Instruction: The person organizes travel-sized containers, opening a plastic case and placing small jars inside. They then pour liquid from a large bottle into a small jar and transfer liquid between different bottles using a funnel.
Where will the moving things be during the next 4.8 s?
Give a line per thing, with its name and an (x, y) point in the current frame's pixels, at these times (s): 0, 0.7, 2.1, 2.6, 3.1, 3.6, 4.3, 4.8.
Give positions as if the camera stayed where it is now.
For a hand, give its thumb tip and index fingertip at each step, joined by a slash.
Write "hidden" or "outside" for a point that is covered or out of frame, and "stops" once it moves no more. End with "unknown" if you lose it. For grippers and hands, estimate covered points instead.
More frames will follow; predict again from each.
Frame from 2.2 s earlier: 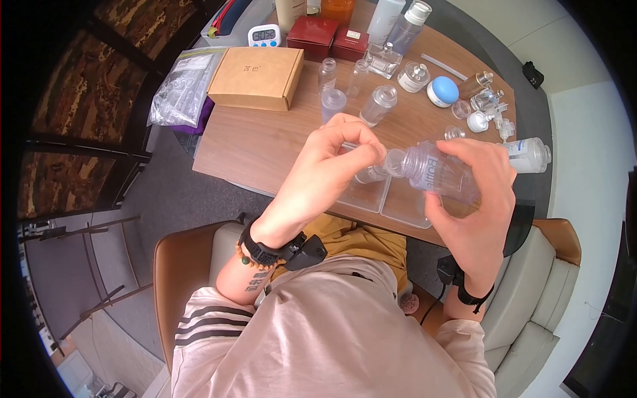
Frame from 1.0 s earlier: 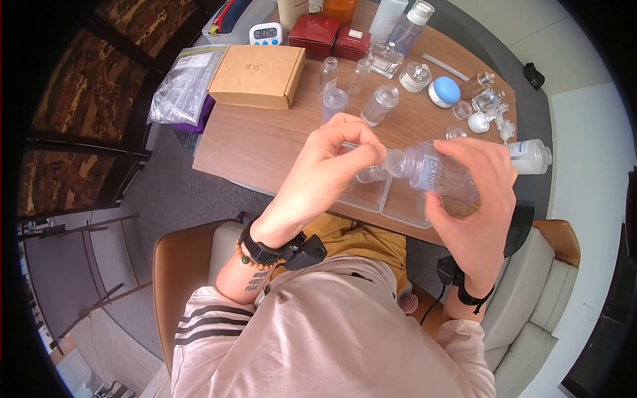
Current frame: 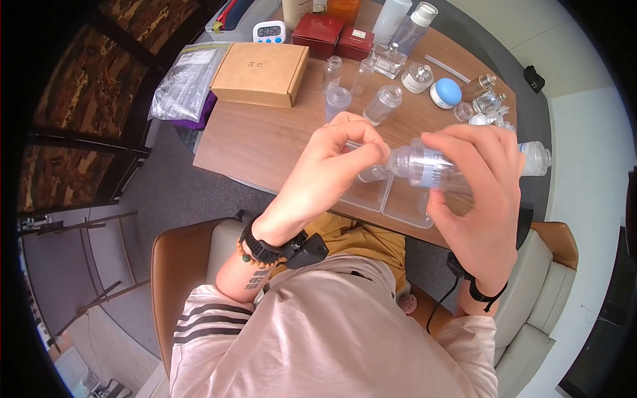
clear wide bottle with blue label: (434, 167) hidden (478, 172) (453, 113) (413, 119) stops
clear plastic case tray: (362, 189) (362, 189) (362, 189) (362, 189) (362, 189) (362, 189) (356, 175) (353, 176)
left hand: (379, 152)/(378, 162) (382, 155)/(384, 160) (379, 157)/(377, 164) (368, 153)/(360, 161) (328, 141)/(322, 160) (339, 214)/(327, 138) (338, 204)/(340, 134) (335, 204)/(347, 136)

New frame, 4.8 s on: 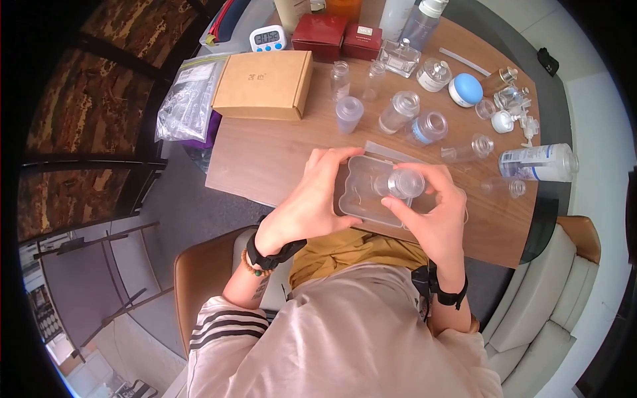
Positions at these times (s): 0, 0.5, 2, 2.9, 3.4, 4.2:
small clear funnel: (406, 183) (454, 204) (467, 215) stops
small clear travel bottle: (389, 184) (427, 196) (451, 212) stops
clear plastic case tray: (371, 191) (376, 191) (385, 177) (425, 166) (432, 163) (433, 165)
left hand: (353, 221)/(361, 150) (354, 222)/(363, 149) (368, 228)/(374, 115) (402, 214)/(418, 104) (402, 209)/(429, 103) (402, 209)/(435, 110)
right hand: (390, 202)/(403, 168) (424, 211)/(443, 185) (496, 216)/(495, 206) (491, 206)/(490, 200) stops

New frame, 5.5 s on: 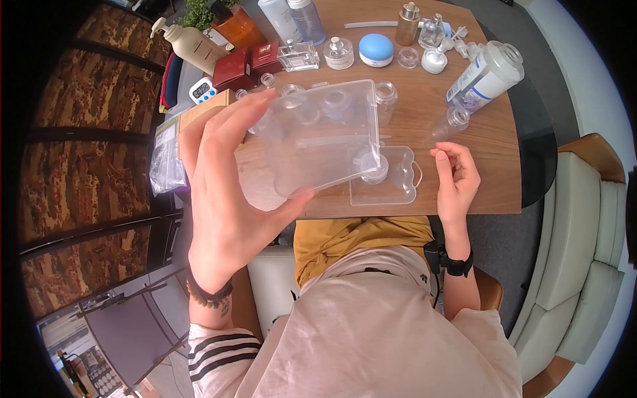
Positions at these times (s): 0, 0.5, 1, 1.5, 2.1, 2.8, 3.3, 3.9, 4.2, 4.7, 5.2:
clear plastic case tray: (321, 137) (326, 142) (333, 146) (360, 162) (360, 195) (326, 221) (279, 198) (261, 194) (283, 191) (292, 178) (296, 174)
left hand: (291, 185)/(272, 99) (290, 185)/(272, 111) (297, 186)/(279, 130) (302, 193)/(322, 222) (299, 197)/(354, 276) (283, 202)/(341, 276) (289, 184)/(276, 223) (277, 230)/(221, 186) (292, 229)/(262, 178) (303, 219)/(281, 158) (306, 215)/(284, 157)

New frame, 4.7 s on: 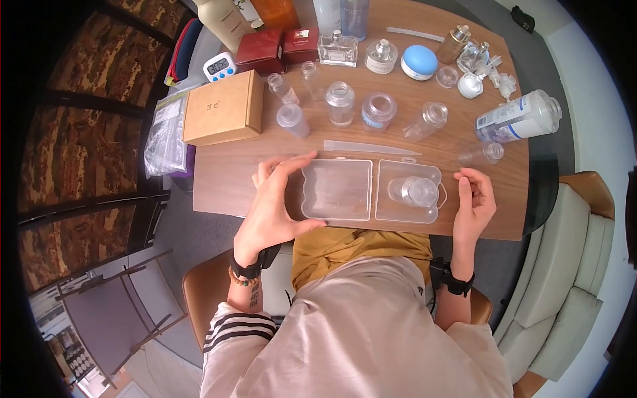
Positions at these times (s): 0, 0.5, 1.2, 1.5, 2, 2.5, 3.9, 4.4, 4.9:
small clear funnel: (421, 192) (421, 192) (421, 192) (421, 192) (421, 192) (421, 192) (422, 191) (423, 191) (437, 197)
left hand: (321, 226)/(310, 158) (326, 223)/(314, 158) (310, 190)/(300, 172) (295, 167)/(297, 164) (299, 166)/(297, 162) (358, 211)/(343, 185) (400, 214)/(402, 174) (402, 209)/(405, 175) (408, 210)/(409, 178)
right hand: (463, 176)/(462, 169) (461, 176)/(461, 169) (465, 176)/(462, 169) (460, 172)/(454, 167) (456, 170)/(452, 167) (429, 210)/(456, 172) (414, 208)/(430, 174) (417, 204)/(429, 176) (427, 210)/(443, 181)

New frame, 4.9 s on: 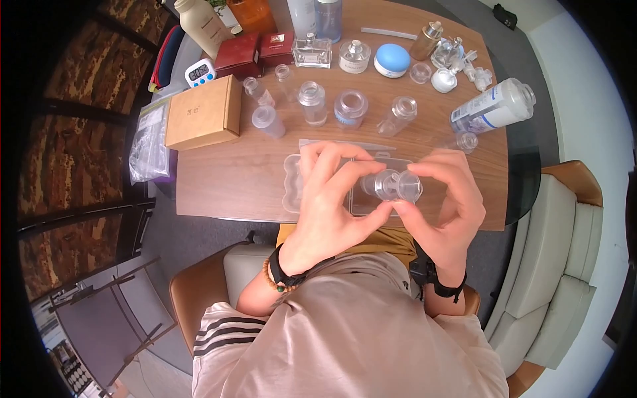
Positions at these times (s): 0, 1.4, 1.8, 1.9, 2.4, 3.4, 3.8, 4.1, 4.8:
small clear funnel: (407, 186) (315, 180) (331, 171) (337, 170) (351, 193) (384, 196) (392, 199) (392, 198) (386, 198)
small clear travel bottle: (380, 184) (316, 184) (317, 181) (317, 180) (325, 190) (276, 138) (285, 114) stops
left hand: (382, 202)/(380, 170) (322, 198)/(306, 170) (322, 194)/(304, 167) (322, 195)/(305, 167) (331, 205)/(314, 177) (286, 155)/(260, 118) (284, 128)/(268, 96) (290, 124)/(279, 96) (291, 124)/(279, 95)
right hand: (399, 200)/(412, 170) (317, 197)/(317, 161) (329, 188)/(327, 156) (333, 187)/(331, 154) (348, 207)/(353, 171) (384, 211)/(400, 179) (392, 214)/(410, 184) (391, 214)/(408, 184) (381, 216)/(395, 183)

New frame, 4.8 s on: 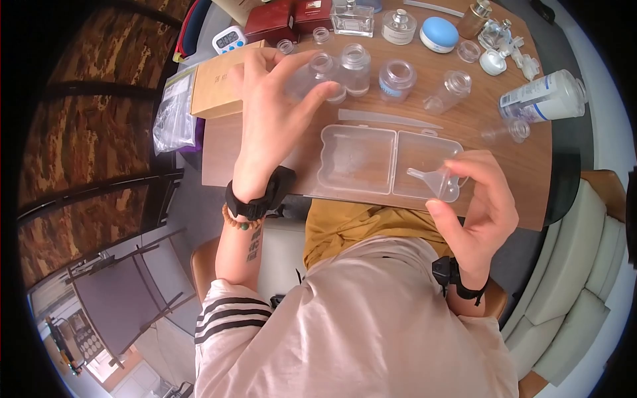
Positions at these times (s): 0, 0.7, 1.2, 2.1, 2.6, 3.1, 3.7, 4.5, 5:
clear wide bottle with blue label: (396, 81) (396, 81) (396, 81) (396, 81) (397, 79) (379, 138) (370, 160) stops
small clear funnel: (435, 180) (424, 179) (425, 176) (446, 188) (454, 198) (457, 187) (409, 164) (374, 154) (374, 154)
left hand: (331, 91)/(317, 59) (310, 99)/(291, 70) (307, 99)/(287, 72) (405, 108)/(383, 56) (405, 97)/(383, 65) (385, 141)/(381, 94) (375, 177)/(374, 132) (378, 178)/(369, 134) (374, 182)/(365, 133)
right hand: (429, 200)/(449, 164) (420, 198)/(438, 161) (422, 195)/(439, 160) (442, 205)/(464, 177) (450, 213)/(474, 187) (450, 204)/(473, 176) (404, 183)/(418, 146) (514, 167)/(539, 154) (542, 114)/(569, 80)

